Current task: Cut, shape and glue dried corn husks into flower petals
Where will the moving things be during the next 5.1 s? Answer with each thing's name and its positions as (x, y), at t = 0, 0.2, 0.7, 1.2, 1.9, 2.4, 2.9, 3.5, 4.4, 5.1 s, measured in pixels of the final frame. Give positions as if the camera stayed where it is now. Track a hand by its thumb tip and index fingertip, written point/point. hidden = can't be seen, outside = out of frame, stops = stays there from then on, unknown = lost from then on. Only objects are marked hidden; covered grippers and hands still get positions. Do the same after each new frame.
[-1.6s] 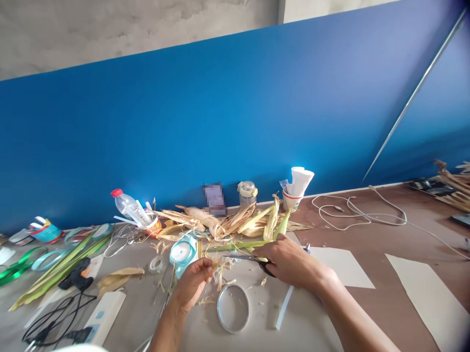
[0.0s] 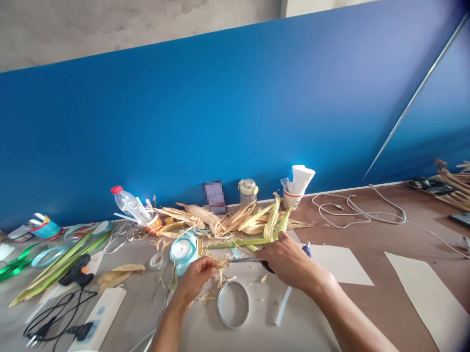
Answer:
black-handled scissors: (253, 260) (254, 259) (255, 258) (254, 252) (250, 255) (245, 250) (240, 263) (236, 265) (229, 264) (229, 264)
small corn husk flower piece: (221, 264) (221, 264) (222, 264) (216, 260) (211, 258) (209, 255) (205, 252) (203, 251) stops
left hand: (218, 268)/(218, 269) (217, 269)/(217, 269) (217, 270)/(217, 269) (214, 265)/(214, 264) (209, 263)/(209, 261) (209, 261)/(208, 260) (207, 258)/(205, 260) stops
right hand: (274, 258)/(261, 263) (272, 256)/(263, 263) (274, 255)/(266, 262) (271, 254)/(262, 255) (265, 259)/(257, 259) (260, 258)/(256, 256) (253, 268)/(253, 267) (248, 263)/(247, 252) (227, 215)/(221, 201) (252, 239)/(245, 231)

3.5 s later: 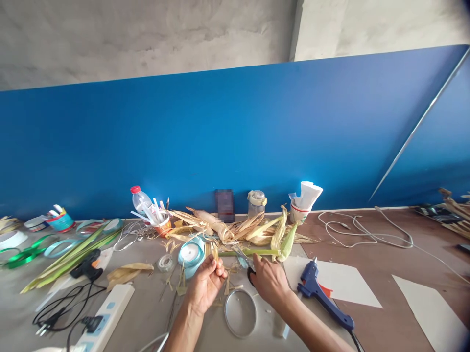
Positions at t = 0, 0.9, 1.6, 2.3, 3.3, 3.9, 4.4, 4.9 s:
blue hot glue gun: (313, 286) (313, 286) (313, 286) (304, 280) (242, 277) stops
right hand: (256, 272)/(255, 261) (236, 222)/(230, 209) (262, 247)/(255, 240) (318, 292)/(305, 266) (244, 289)/(254, 252) (245, 292)/(251, 254) stops

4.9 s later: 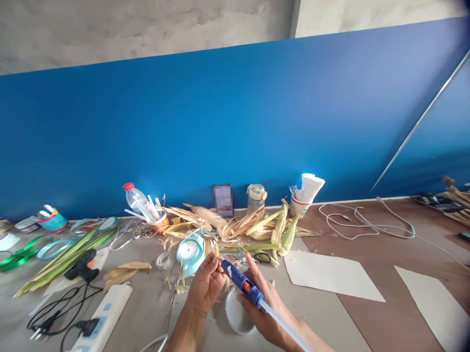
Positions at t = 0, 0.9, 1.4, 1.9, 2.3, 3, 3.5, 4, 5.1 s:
blue hot glue gun: (242, 284) (243, 281) (244, 279) (245, 281) (246, 279) (245, 281) (246, 278) (246, 282) (260, 272)
right hand: (246, 294)/(250, 252) (247, 291)/(248, 253) (248, 290)/(248, 252) (248, 290)/(250, 251) (249, 290)/(250, 252) (250, 290)/(250, 252) (250, 289)/(251, 250) (249, 291)/(249, 252) (267, 282)/(266, 250)

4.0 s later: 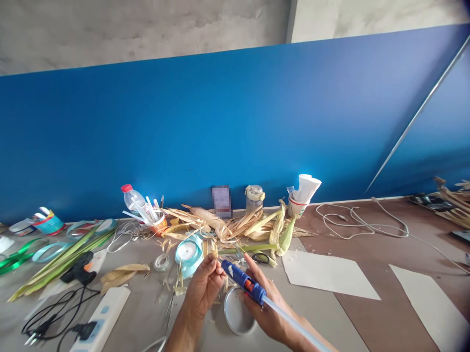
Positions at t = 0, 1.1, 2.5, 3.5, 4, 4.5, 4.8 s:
blue hot glue gun: (244, 282) (258, 272) (300, 274) stops
small corn husk flower piece: (214, 252) (214, 253) (225, 258) (232, 266) (232, 265) (223, 258) (223, 258)
left hand: (218, 261)/(214, 258) (217, 260)/(214, 261) (226, 267)/(223, 267) (235, 274)/(229, 276) (233, 275)/(228, 275) (223, 266)/(220, 264) (224, 266)/(220, 266)
right hand: (247, 291)/(247, 252) (265, 282)/(264, 250) (231, 247)/(228, 252) (238, 258)/(239, 264) (236, 257)/(237, 265) (227, 264)/(227, 263) (227, 266)/(226, 264)

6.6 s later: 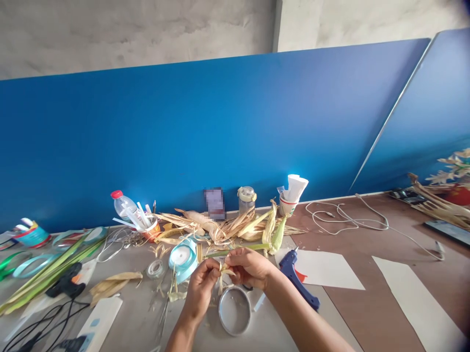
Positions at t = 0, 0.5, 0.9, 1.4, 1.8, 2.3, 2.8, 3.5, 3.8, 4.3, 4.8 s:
small corn husk flower piece: (223, 269) (221, 271) (220, 269) (223, 272) (221, 272) (219, 270) (218, 264) (220, 267) (216, 263) (221, 266) (210, 264)
left hand: (219, 269)/(219, 274) (215, 270)/(218, 276) (213, 269)/(215, 275) (217, 269)/(220, 273) (215, 270)/(218, 275) (214, 271)/(216, 273) (212, 268)/(213, 270) (216, 269)/(216, 271) (210, 265)/(211, 271) (215, 266)/(217, 272) (211, 265)/(212, 270)
right hand: (225, 260)/(231, 266) (226, 259)/(229, 263) (237, 237)/(232, 255) (224, 261)/(228, 265) (224, 260)/(227, 264) (224, 257)/(227, 263) (230, 241)/(234, 253) (223, 257)/(225, 259) (238, 236)/(239, 244) (223, 257)/(229, 261) (247, 231)/(248, 237)

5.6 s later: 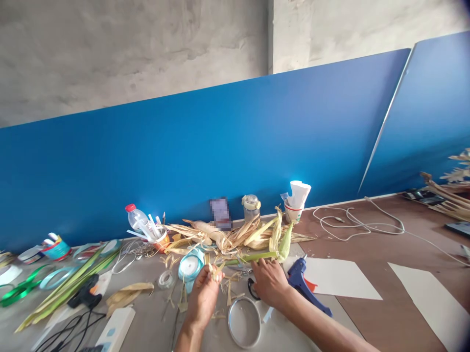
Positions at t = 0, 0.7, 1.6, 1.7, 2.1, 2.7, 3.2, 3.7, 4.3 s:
black-handled scissors: (251, 279) (256, 273) (256, 286) (256, 287) (256, 290) (256, 291) (256, 292) (260, 274) (250, 267)
small corn husk flower piece: (212, 270) (210, 268) (216, 278) (216, 278) (216, 278) (216, 281) (216, 281) (216, 278) (215, 268)
right hand: (258, 282)/(253, 270) (264, 282)/(258, 274) (267, 293)/(257, 297) (266, 294)/(257, 299) (265, 296)/(258, 302) (264, 299)/(258, 304) (266, 301)/(258, 305) (266, 282)/(259, 281) (261, 271)/(256, 268)

